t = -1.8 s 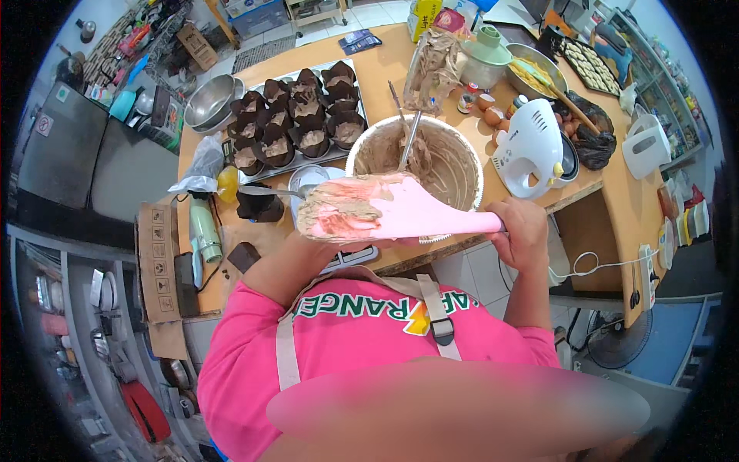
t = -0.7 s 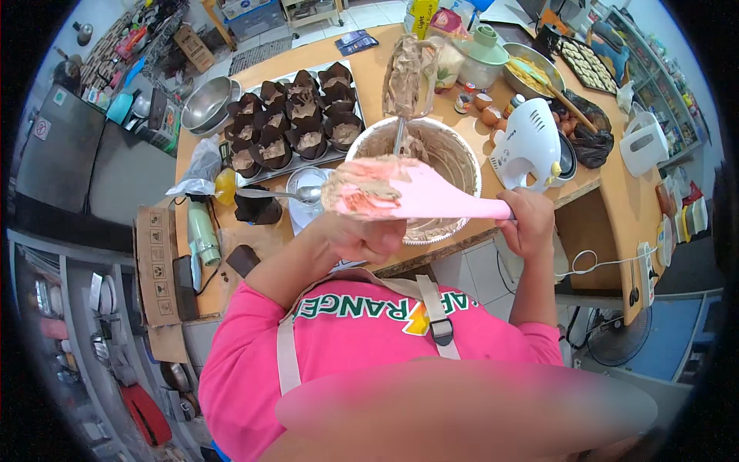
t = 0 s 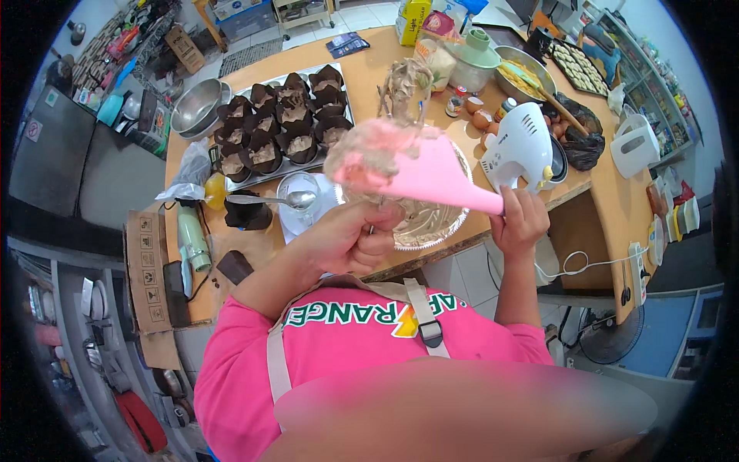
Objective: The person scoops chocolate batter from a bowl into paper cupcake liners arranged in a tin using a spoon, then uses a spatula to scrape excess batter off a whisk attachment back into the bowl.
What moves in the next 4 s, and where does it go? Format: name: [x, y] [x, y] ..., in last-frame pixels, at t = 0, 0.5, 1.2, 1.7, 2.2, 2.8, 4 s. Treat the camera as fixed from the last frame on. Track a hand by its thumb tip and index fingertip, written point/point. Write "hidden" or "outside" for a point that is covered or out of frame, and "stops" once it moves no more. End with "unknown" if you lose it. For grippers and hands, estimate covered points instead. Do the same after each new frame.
pink silicone spatula: [424, 172] [438, 174] [524, 132] [491, 213] [538, 208] [505, 206] [512, 216]
metal mixer beater: [403, 106] [411, 105] [373, 135] [341, 126] [340, 129] [352, 128] [407, 137]
left hand: [390, 206]/[368, 223] [385, 200]/[373, 230] [347, 202]/[344, 232] [355, 213]/[341, 219] [352, 218]/[340, 225] [359, 212]/[353, 226] [404, 230]/[386, 235]
right hand: [486, 202]/[502, 181] [496, 210]/[512, 186] [532, 206]/[524, 193] [533, 255]/[527, 259] [576, 261]/[574, 257] [544, 255]/[549, 244] [541, 274]/[546, 268]

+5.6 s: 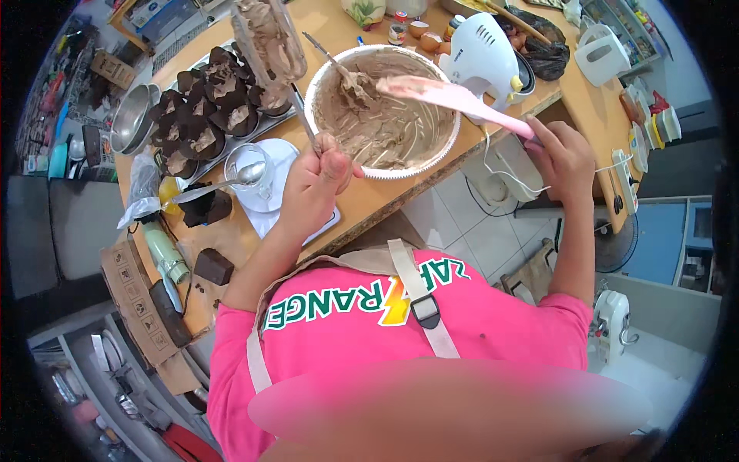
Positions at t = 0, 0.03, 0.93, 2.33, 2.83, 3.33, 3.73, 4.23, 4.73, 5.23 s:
pink silicone spatula: [458, 102] [458, 102] [527, 114] [473, 83] [409, 100] [450, 57] [439, 99] [450, 87] [451, 86] [432, 86]
metal mixer beater: [277, 58] [278, 59] [298, 51] [349, 33] [361, 39] [352, 60] [333, 43] [349, 57] [360, 60] [367, 69]
left hand: [334, 152]/[335, 160] [336, 154]/[338, 160] [348, 139]/[349, 151] [287, 110]/[288, 122] [300, 119]/[296, 127] [294, 132]/[293, 139] [276, 124]/[282, 144] [289, 128]/[286, 140] [295, 131]/[287, 141] [309, 136]/[299, 142]
right hand: [532, 143]/[531, 116] [532, 139]/[529, 112] [600, 155]/[588, 124] [512, 144]/[529, 121] [471, 157]/[481, 126] [493, 137]/[499, 115] [502, 149]/[513, 127] [513, 142]/[524, 122] [523, 143]/[530, 120] [503, 140]/[506, 113]

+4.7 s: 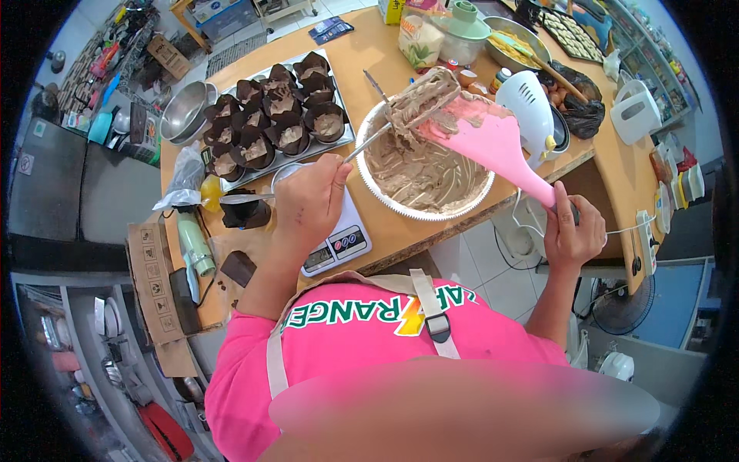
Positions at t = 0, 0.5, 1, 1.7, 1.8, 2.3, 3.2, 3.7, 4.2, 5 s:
pink silicone spatula: [491, 141] [474, 139] [486, 154] [486, 155] [487, 155] [495, 163] [527, 144] [515, 150] [492, 168] [553, 188]
metal mixer beater: [413, 107] [418, 116] [421, 123] [422, 127] [424, 127] [422, 126] [412, 89] [428, 98] [415, 82] [428, 109]
left hand: [346, 162]/[337, 170] [357, 169]/[347, 172] [359, 165]/[348, 170] [366, 165]/[351, 173] [367, 165]/[352, 173] [367, 162]/[356, 167] [334, 145]/[344, 168] [354, 151]/[352, 161] [358, 150]/[353, 154] [374, 158]/[376, 167]
right hand: [549, 201]/[558, 180] [531, 196]/[537, 171] [549, 208]/[555, 179] [550, 208]/[551, 176] [552, 209]/[554, 178] [560, 216]/[564, 186] [564, 215]/[571, 195] [564, 215]/[572, 192] [552, 217]/[557, 191] [610, 229]/[606, 198]

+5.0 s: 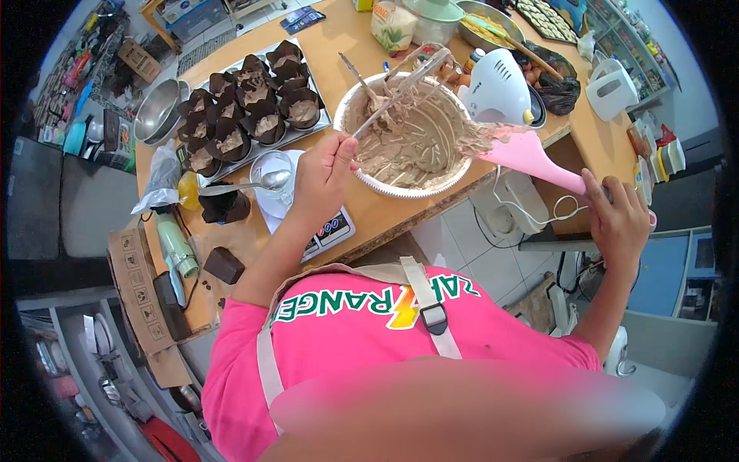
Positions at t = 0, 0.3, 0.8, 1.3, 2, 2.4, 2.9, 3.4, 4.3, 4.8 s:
pink silicone spatula: [535, 159] [556, 154] [504, 152] [518, 154] [572, 137] [534, 104] [466, 96] [396, 122] [379, 130] [400, 117]
metal mixer beater: [405, 87] [407, 86] [417, 75] [420, 83] [416, 71] [403, 67] [399, 87] [407, 75] [396, 62] [399, 63]
left hand: [353, 138]/[355, 148] [355, 136]/[357, 146] [351, 134]/[358, 149] [360, 134]/[363, 149] [352, 128]/[362, 143] [342, 127]/[339, 134] [349, 129]/[341, 131] [350, 133]/[345, 144] [342, 126]/[353, 145] [342, 131]/[352, 151]
right hand: [595, 197]/[588, 167] [616, 204]/[618, 173] [565, 166]/[561, 167] [583, 171]/[580, 171] [613, 197]/[610, 188] [532, 185]/[536, 174] [481, 179]/[487, 164] [462, 187]/[467, 157] [453, 192]/[454, 159] [469, 180]/[472, 151]

